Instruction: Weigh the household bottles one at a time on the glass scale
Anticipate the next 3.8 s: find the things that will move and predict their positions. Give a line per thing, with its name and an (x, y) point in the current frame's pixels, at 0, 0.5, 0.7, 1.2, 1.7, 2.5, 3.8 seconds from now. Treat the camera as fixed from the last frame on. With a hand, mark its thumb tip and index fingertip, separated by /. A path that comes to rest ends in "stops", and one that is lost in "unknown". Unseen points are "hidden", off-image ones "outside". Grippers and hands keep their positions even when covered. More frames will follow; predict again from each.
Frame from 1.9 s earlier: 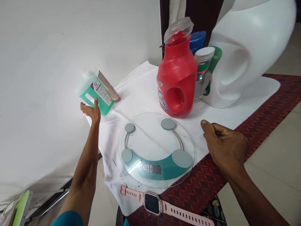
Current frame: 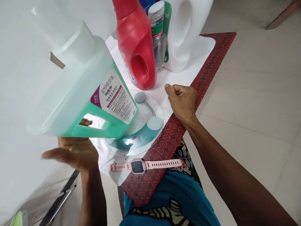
translucent bottle of green liquid: (85, 94) (85, 94) (88, 92) (82, 48) (103, 37) stops
beige squeeze tube: (57, 61) (57, 61) (57, 61) (57, 61) (57, 61) (70, 72) (99, 89)
left hand: (39, 141)/(86, 128) (48, 137)/(86, 132) (57, 122)/(84, 132) (47, 27)/(65, 63) (82, 17)/(93, 45) (75, 72)/(69, 73) (126, 117)/(117, 107)

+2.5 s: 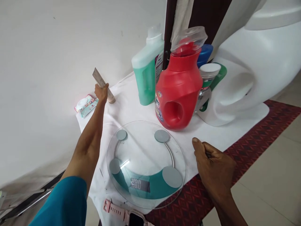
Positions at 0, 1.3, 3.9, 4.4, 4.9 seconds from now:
beige squeeze tube: (103, 85) (130, 124) (148, 88) stops
pack of wet wipes: (86, 105) (86, 105) hidden (100, 128) (141, 147)
left hand: (107, 85)/(101, 83) (144, 159)/(137, 140) unknown

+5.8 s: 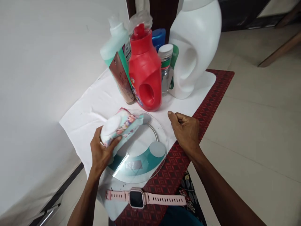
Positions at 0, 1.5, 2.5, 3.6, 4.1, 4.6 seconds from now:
beige squeeze tube: (122, 78) (122, 76) (108, 121) (59, 125) (41, 106) (49, 103)
pack of wet wipes: (120, 129) (110, 86) stops
left hand: (118, 135)/(108, 126) (127, 87)/(121, 87) (112, 129)/(111, 127) (98, 124)/(95, 123) (59, 108)/(56, 114) (68, 106)/(54, 109)

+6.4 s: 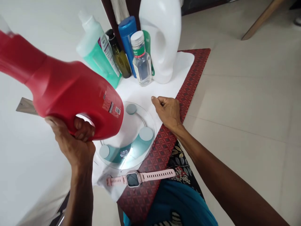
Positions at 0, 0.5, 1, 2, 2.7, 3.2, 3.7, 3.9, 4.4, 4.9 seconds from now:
red detergent bottle: (71, 93) (83, 109) (83, 108) (56, 105) (52, 103) stops
small clear bottle with white cap: (142, 60) (142, 60) (142, 60) (142, 60) (142, 60) (142, 60) (141, 58) (138, 61) (91, 112) (102, 121)
left hand: (42, 106)/(76, 131) (65, 132)/(93, 147) (58, 143)/(82, 141) (37, 113)/(59, 126) (42, 103)/(52, 115) (81, 95)/(58, 92) (150, 62)/(136, 62) (148, 66)/(132, 68) (107, 118)/(93, 112) (115, 128)/(101, 115)

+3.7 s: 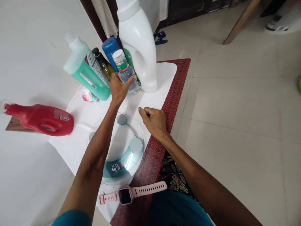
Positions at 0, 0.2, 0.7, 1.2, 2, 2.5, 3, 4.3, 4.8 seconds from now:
small clear bottle with white cap: (126, 73) (123, 76) (77, 130) (90, 137) (91, 136) (46, 148) (41, 140) (40, 137) (40, 137)
left hand: (135, 75)/(124, 75) (133, 80)/(119, 81) (94, 134)/(81, 128) (102, 143)/(90, 130) (107, 143)/(92, 132) (62, 142)/(47, 147) (57, 137)/(41, 145) (161, 68)/(136, 62) (144, 60)/(133, 62)
right hand: (138, 108)/(148, 119) (139, 108)/(148, 119) (138, 109)/(148, 121) (138, 110)/(150, 121) (139, 111)/(149, 122) (139, 114)/(149, 123) (140, 113)/(149, 122) (139, 109)/(143, 119) (138, 109)/(142, 120)

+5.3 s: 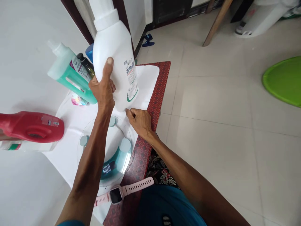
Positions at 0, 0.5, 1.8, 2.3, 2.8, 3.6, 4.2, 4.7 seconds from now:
translucent bottle of green liquid: (73, 75) (73, 75) (73, 75) (73, 75) (73, 75) (73, 75) (73, 75) (76, 81)
large white detergent jug: (115, 60) (48, 90) (54, 130) (53, 132) (17, 157) (21, 154) stops
left hand: (108, 58)/(105, 82) (23, 110)/(37, 135) unknown
right hand: (126, 110)/(132, 121) (127, 111)/(133, 121) (127, 112)/(136, 121) (127, 115)/(134, 124) (126, 116)/(134, 124) (122, 115)/(134, 123) (76, 111)/(87, 107) (66, 95)/(78, 98)

